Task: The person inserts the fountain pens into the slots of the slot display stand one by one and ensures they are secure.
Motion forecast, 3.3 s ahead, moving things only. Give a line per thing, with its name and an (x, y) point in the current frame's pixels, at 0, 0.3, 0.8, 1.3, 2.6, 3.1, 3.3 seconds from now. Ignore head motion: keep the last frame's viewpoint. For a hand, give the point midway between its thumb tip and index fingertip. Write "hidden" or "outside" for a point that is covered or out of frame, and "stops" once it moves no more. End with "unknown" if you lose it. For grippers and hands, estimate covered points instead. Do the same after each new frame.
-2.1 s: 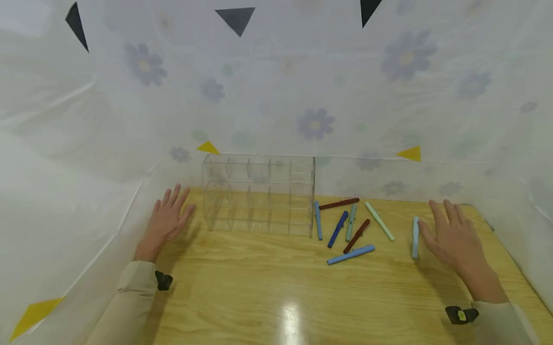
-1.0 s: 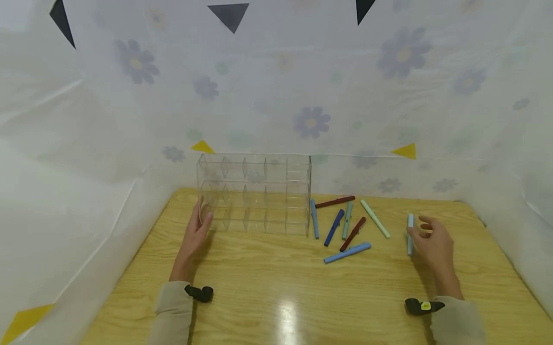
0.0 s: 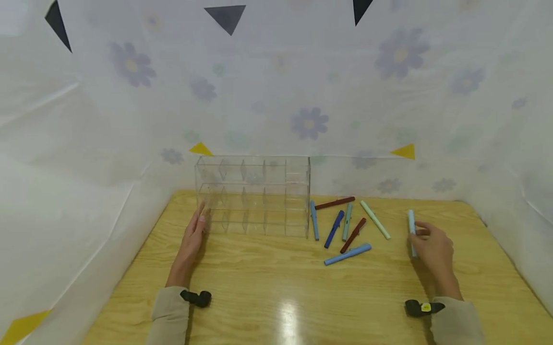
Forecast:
pale blue fountain pen: (412, 233) (412, 229) (413, 221) (403, 217) (352, 194) (329, 182) (320, 175)
right hand: (416, 229) (416, 222) (417, 212) (405, 207) (364, 176) (342, 163) (333, 157)

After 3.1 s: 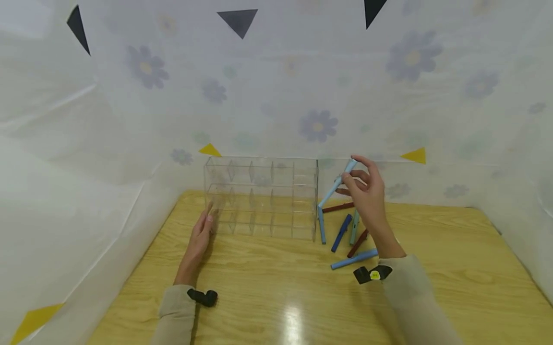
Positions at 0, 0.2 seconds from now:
pale blue fountain pen: (337, 184) (329, 176)
right hand: (351, 165) (342, 159)

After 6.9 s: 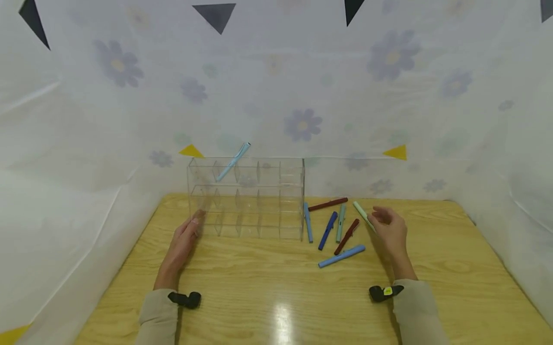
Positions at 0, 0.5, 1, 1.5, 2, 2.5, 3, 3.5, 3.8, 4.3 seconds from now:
pale green fountain pen: (367, 219) (368, 220) (368, 219) (372, 214) (370, 209) (360, 206) (350, 202) (337, 190) (329, 181) (310, 169)
right hand: (374, 212) (372, 218) (372, 220) (378, 214) (373, 207) (360, 203) (350, 196) (339, 176) (334, 163) (320, 149)

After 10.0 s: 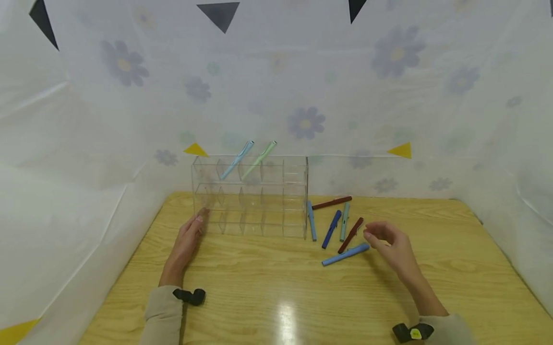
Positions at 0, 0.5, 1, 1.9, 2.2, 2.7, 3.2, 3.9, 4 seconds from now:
medium blue fountain pen: (346, 254) (345, 255) (346, 253) (349, 244) (348, 239) (345, 226) (340, 211) (325, 179) (325, 173)
right hand: (368, 230) (363, 242) (361, 250) (367, 240) (365, 228) (362, 212) (354, 193) (341, 162) (340, 155)

